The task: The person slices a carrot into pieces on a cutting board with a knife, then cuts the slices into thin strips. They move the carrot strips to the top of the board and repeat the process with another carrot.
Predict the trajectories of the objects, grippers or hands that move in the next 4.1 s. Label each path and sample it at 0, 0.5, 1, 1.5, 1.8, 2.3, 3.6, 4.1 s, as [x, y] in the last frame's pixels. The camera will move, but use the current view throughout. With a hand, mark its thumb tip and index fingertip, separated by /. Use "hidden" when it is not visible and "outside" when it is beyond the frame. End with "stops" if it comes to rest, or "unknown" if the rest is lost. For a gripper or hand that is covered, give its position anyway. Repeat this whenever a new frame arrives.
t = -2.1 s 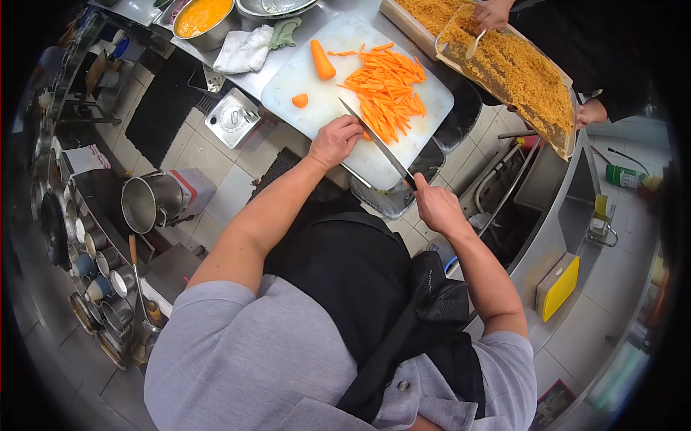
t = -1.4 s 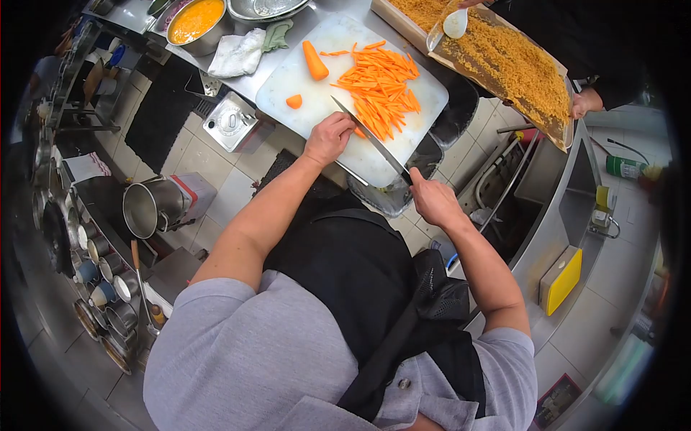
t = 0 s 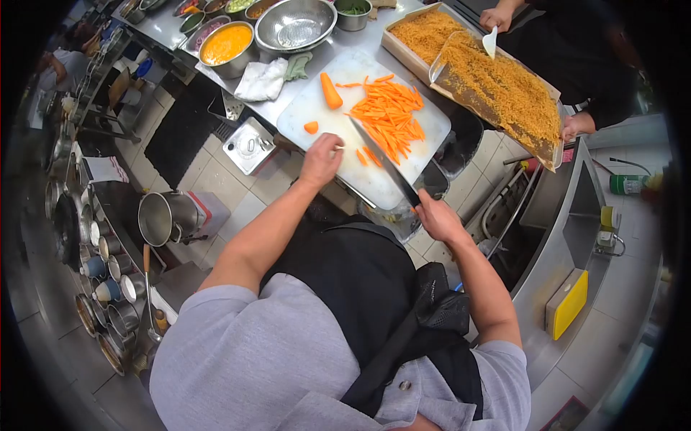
large chef's knife: [387, 163] [384, 160] [393, 164] [448, 191] [430, 211] [378, 177] [359, 171] [352, 161]
small carrot chunk: [311, 127] [335, 141] [333, 152] [333, 152] [333, 152] [331, 152] [337, 152] [337, 153]
left hand: [340, 148]/[340, 141] [331, 147]/[337, 141] [385, 169]/[398, 147] [390, 134]/[406, 111] [338, 138]/[348, 127] [331, 151]/[330, 143] [338, 153]/[337, 146] [338, 154]/[335, 147]
right hand: [418, 206]/[422, 198] [413, 199]/[419, 192] [421, 202]/[429, 189] [464, 239]/[479, 226] [443, 260]/[458, 245] [401, 218]/[404, 207] [395, 210]/[396, 202] [388, 201]/[392, 194]

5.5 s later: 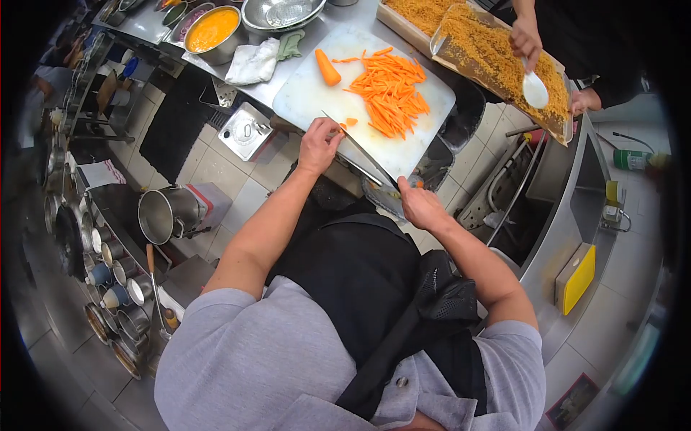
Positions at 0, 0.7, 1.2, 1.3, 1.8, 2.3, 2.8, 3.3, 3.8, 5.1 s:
large chef's knife: [366, 153] [387, 164] [432, 179] [430, 179] [410, 181] [401, 163] [391, 159] [391, 160] [389, 162] [388, 150]
small carrot chunk: [341, 127] [343, 128] [335, 125] [330, 116] [326, 118] [322, 119] [322, 119] [322, 119] [322, 119] [365, 135]
small carrot slice: [351, 122] [351, 122] [351, 122] [351, 122] [359, 129] [367, 137] [367, 137] [366, 138] [366, 138] hidden
left hand: [342, 132]/[338, 126] [344, 134]/[345, 128] [337, 125]/[337, 119] [334, 120]/[332, 112] [352, 121]/[352, 117] [361, 140]/[361, 135] [363, 137]/[366, 135] [362, 135]/[365, 136] [360, 136]/[362, 136] [362, 134]/[360, 127]
right hand: [410, 198]/[406, 186] [436, 203]/[431, 193] [451, 230]/[456, 227] [450, 231]/[455, 227] [438, 223]/[442, 219] [436, 208]/[440, 200] [434, 202]/[432, 192] [433, 203]/[431, 195] [426, 205]/[426, 197] [429, 197]/[429, 189]

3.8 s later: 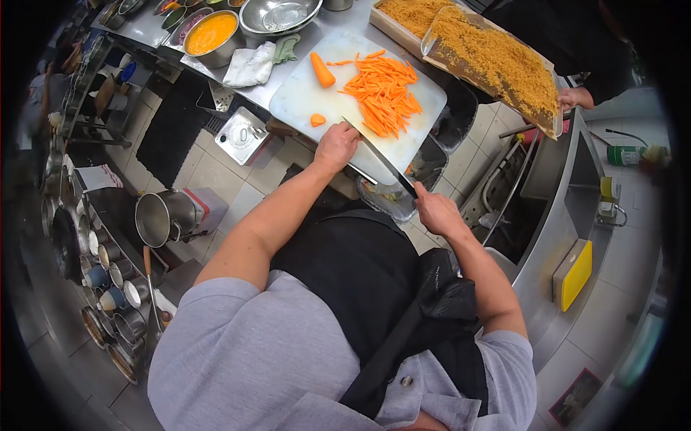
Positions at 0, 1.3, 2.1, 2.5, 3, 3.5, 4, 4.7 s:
large chef's knife: [382, 159] [382, 148] [375, 149] [373, 151] [370, 150] [372, 154] [396, 137] [417, 132]
small carrot chunk: [317, 120] [359, 134] [355, 135] [354, 135] [353, 133] [352, 134] hidden hidden
left hand: [354, 135]/[356, 136] [356, 133]/[354, 127] [353, 136]/[355, 133] [351, 137]/[354, 134] [350, 138]/[352, 133] [349, 138]/[350, 135] [354, 115]/[354, 113] [401, 138]/[419, 122]
right hand: [419, 201]/[420, 193] [423, 193]/[423, 185] [421, 192]/[416, 181] [412, 195]/[409, 185] [410, 189]/[410, 182] [405, 198]/[409, 188] [418, 187]/[423, 180] [439, 164]/[445, 147]

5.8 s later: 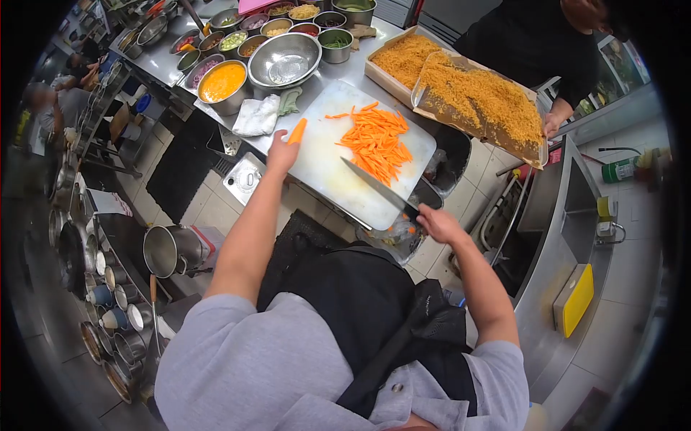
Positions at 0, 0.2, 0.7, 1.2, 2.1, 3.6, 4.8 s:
large chef's knife: [382, 190] [383, 167] [369, 184] [367, 189] [366, 189] [358, 184] [355, 183]
large peeled carrot: [296, 135] [285, 152] [340, 186] [350, 182] [352, 181] [346, 179] [342, 176]
left hand: [296, 143]/[284, 132] [277, 164]/[279, 147] [330, 191]/[339, 179] [348, 185]/[352, 175] [352, 183]/[354, 173] [344, 179]/[349, 170] [341, 178]/[342, 168]
right hand: [418, 216]/[422, 214] [418, 189]/[423, 187] [406, 218]/[409, 213] [403, 226]/[401, 218] [397, 230]/[399, 223] [383, 226]/[387, 220] [378, 226]/[382, 219]

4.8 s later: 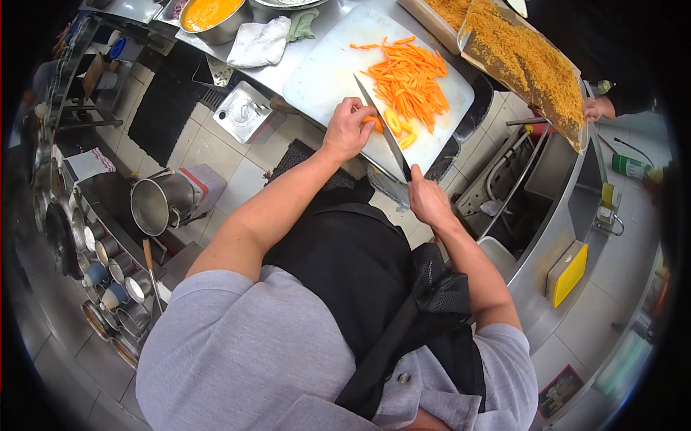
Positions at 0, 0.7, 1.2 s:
right hand: [410, 183]/[415, 176] [404, 172]/[409, 164] [404, 172]/[407, 164]

